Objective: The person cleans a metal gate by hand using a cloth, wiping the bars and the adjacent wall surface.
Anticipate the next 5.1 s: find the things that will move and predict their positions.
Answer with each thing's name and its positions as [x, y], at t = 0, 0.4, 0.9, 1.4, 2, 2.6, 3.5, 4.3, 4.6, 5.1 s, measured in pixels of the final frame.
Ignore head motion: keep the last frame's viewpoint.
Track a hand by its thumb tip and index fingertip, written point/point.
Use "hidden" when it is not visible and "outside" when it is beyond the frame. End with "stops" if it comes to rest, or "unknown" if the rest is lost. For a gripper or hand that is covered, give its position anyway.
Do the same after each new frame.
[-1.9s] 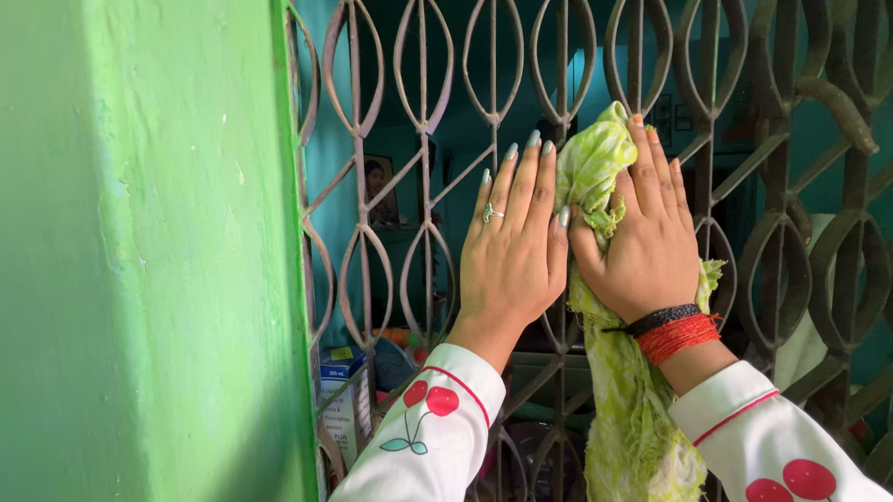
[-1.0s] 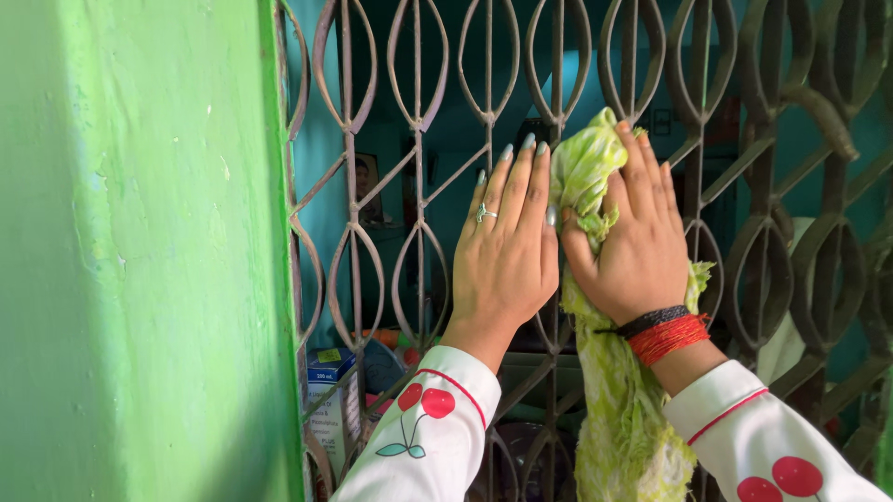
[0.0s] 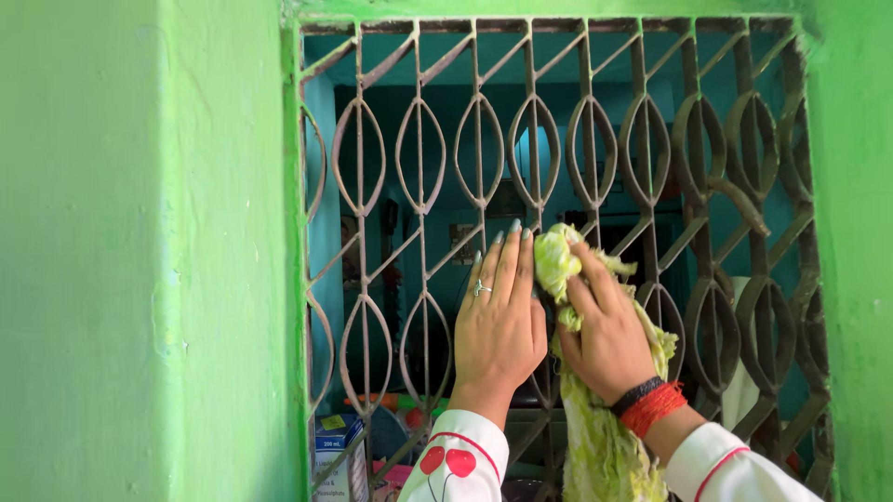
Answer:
yellow-green cleaning cloth: [583, 383] [585, 362] [579, 385] [604, 370] [618, 373] [637, 364] [644, 334] [631, 440] [618, 465] [643, 452]
left hand: [532, 295]/[525, 235] [525, 297]/[518, 236] [528, 299]/[515, 239] [518, 302]/[510, 242] [524, 302]/[510, 246] [519, 296]/[504, 243] [518, 303]/[497, 247] [549, 325]/[520, 262] [536, 360]/[510, 284] [535, 332]/[504, 264]
right hand: [565, 325]/[566, 273] [578, 277]/[570, 234] [570, 323]/[566, 280] [583, 281]/[569, 249] [604, 292]/[569, 262] [621, 265]/[593, 242] [565, 285]/[544, 254] [583, 336]/[566, 321] [547, 355]/[533, 331] [571, 356]/[570, 341]

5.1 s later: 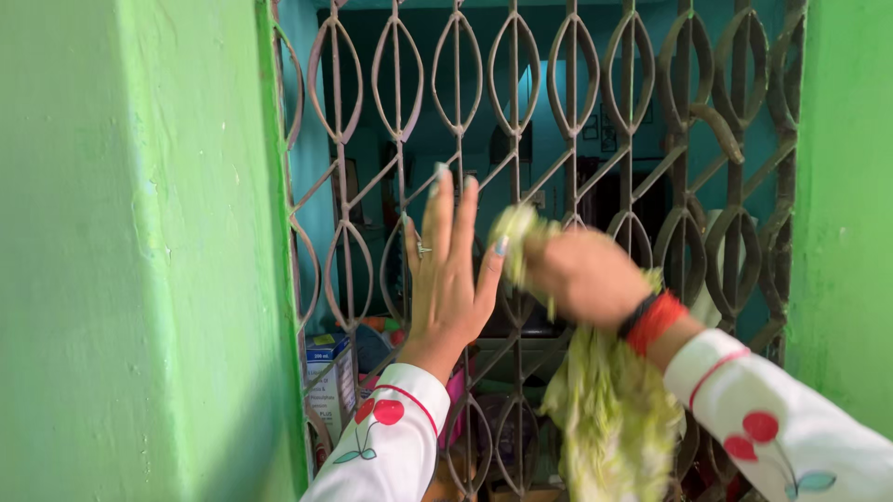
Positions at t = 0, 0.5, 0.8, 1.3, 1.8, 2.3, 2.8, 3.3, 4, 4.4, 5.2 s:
yellow-green cleaning cloth: [600, 360] [591, 415] [611, 344] [622, 337] [607, 396] [598, 389] [637, 320] [635, 328] [653, 381] [635, 372] [649, 397]
left hand: [497, 246]/[468, 181] [491, 288]/[501, 227] [491, 287]/[504, 235] [508, 269]/[487, 211] [534, 266]/[503, 206] [537, 256]/[509, 201] [554, 271]/[511, 202] [553, 273]/[512, 204] [539, 243]/[526, 184] [545, 247]/[529, 188] [536, 247]/[524, 196]
right hand: [541, 277]/[541, 264] [533, 361]/[517, 338] [578, 258]/[556, 217] [611, 253]/[602, 209] [601, 347]/[580, 330] [591, 357]/[566, 314] [615, 229]/[583, 205] [605, 221]/[573, 199] [629, 306]/[605, 289] [630, 344]/[618, 313] [651, 367]/[640, 341]

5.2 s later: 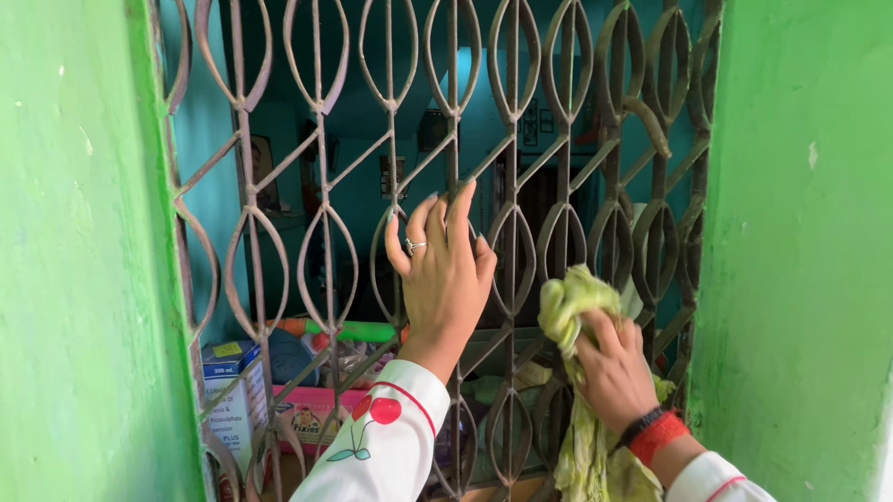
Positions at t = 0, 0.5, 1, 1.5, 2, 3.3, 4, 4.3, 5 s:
yellow-green cleaning cloth: [580, 390] [606, 365] [607, 390] [625, 352] [602, 391] [584, 373] [571, 362] [591, 371] [560, 379]
left hand: [474, 240]/[463, 184] [474, 238]/[460, 182] [475, 240]/[461, 182] [477, 239]/[463, 183] [478, 243]/[459, 184] [481, 242]/[464, 206] [483, 243]/[466, 209] stops
right hand: [582, 360]/[572, 334] [599, 276]/[588, 220] [616, 335]/[599, 293] [626, 252]/[609, 209] [614, 322]/[595, 277] [583, 325]/[581, 300] [573, 317]/[568, 276] [591, 316]/[583, 296] [575, 345]/[557, 304]

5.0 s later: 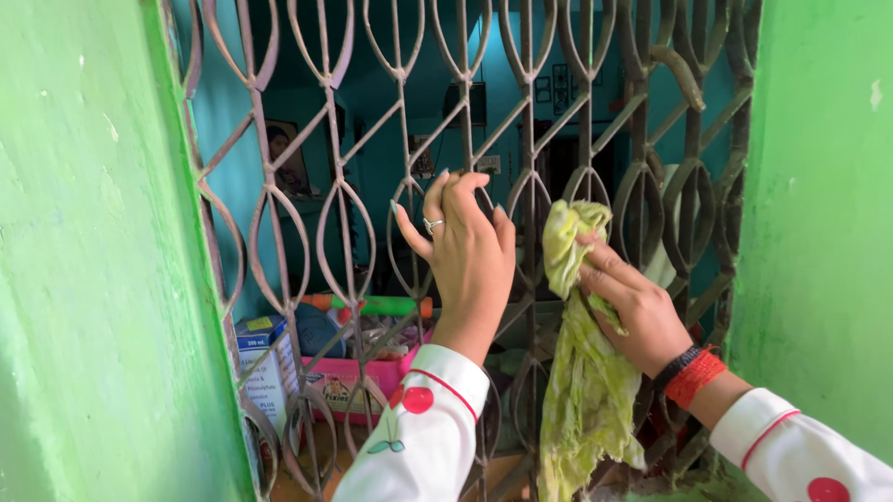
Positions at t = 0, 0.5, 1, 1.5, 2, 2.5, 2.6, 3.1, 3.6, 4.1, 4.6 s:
yellow-green cleaning cloth: [583, 349] [606, 323] [592, 245] [590, 285] [583, 297] [596, 306] [594, 320] [600, 385] [597, 466] [624, 482] [589, 449]
left hand: [496, 213]/[481, 182] [628, 320]/[580, 228] [568, 195]/[538, 147] [563, 269]/[542, 217] [576, 158]/[553, 96] [574, 233]/[585, 177] [579, 242]/[585, 192] [566, 327]/[584, 289] [583, 424]/[565, 384] [571, 417]/[555, 378] [540, 420]/[530, 380]
right hand: [599, 314]/[579, 273] [587, 221]/[569, 216] [598, 235]/[613, 156] [602, 223]/[626, 159] [610, 218]/[619, 172] [611, 217]/[631, 161] [612, 219]/[631, 162] [616, 242]/[637, 178] [617, 446]/[601, 398] [652, 471]/[628, 435] [588, 425]/[584, 385]

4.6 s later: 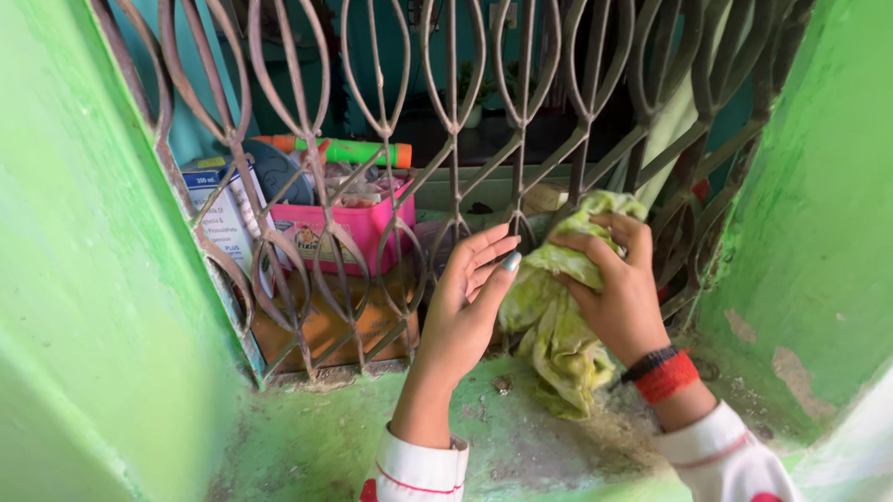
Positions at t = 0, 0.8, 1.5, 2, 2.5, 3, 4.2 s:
yellow-green cleaning cloth: [558, 300] [535, 310] [529, 299] [559, 335] [551, 316] [557, 294] [522, 317]
left hand: [509, 268]/[504, 230] [481, 295]/[476, 258] [478, 304]/[475, 270] [490, 303]/[486, 270] [474, 300]/[472, 265] stops
right hand: [561, 278]/[563, 237] [557, 303]/[539, 258] [531, 294]/[531, 223] [580, 333]/[548, 282] [575, 304]/[547, 256] [568, 263]/[554, 210] [554, 301]/[520, 266]

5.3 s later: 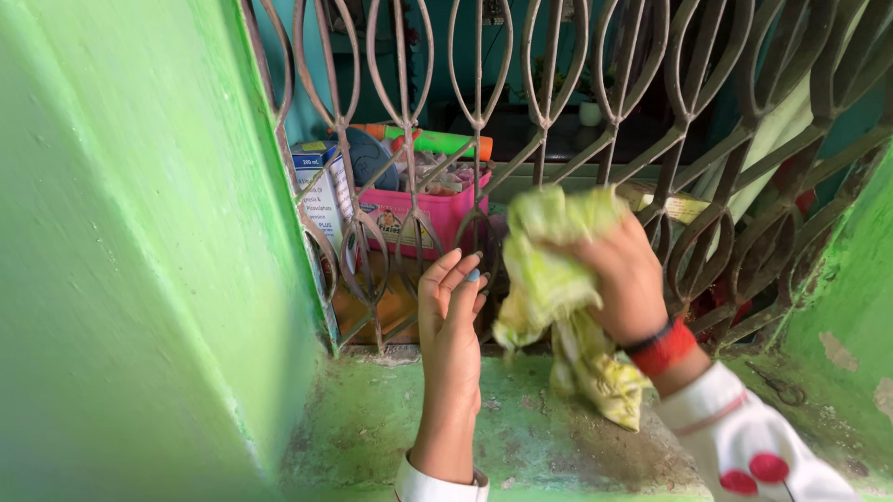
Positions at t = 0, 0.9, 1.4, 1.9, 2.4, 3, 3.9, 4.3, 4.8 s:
yellow-green cleaning cloth: [561, 286] [541, 351] [501, 307] [505, 279] [497, 326] [417, 308] [415, 256] [416, 281] [422, 263]
left hand: [470, 281]/[459, 255] [430, 289]/[423, 264] [429, 299]/[420, 276] [418, 298]/[406, 273] [474, 311]/[442, 287] [391, 243]/[331, 223] [418, 247]/[375, 205] [416, 294]/[388, 238] [422, 258]/[387, 219]
right hand: [565, 285]/[550, 240] [547, 337]/[510, 323] [492, 299]/[483, 262] [513, 266]/[471, 219] [496, 312]/[479, 293] [483, 252]/[479, 204] [457, 189]/[478, 174] [461, 188]/[482, 179] [467, 187]/[486, 178]

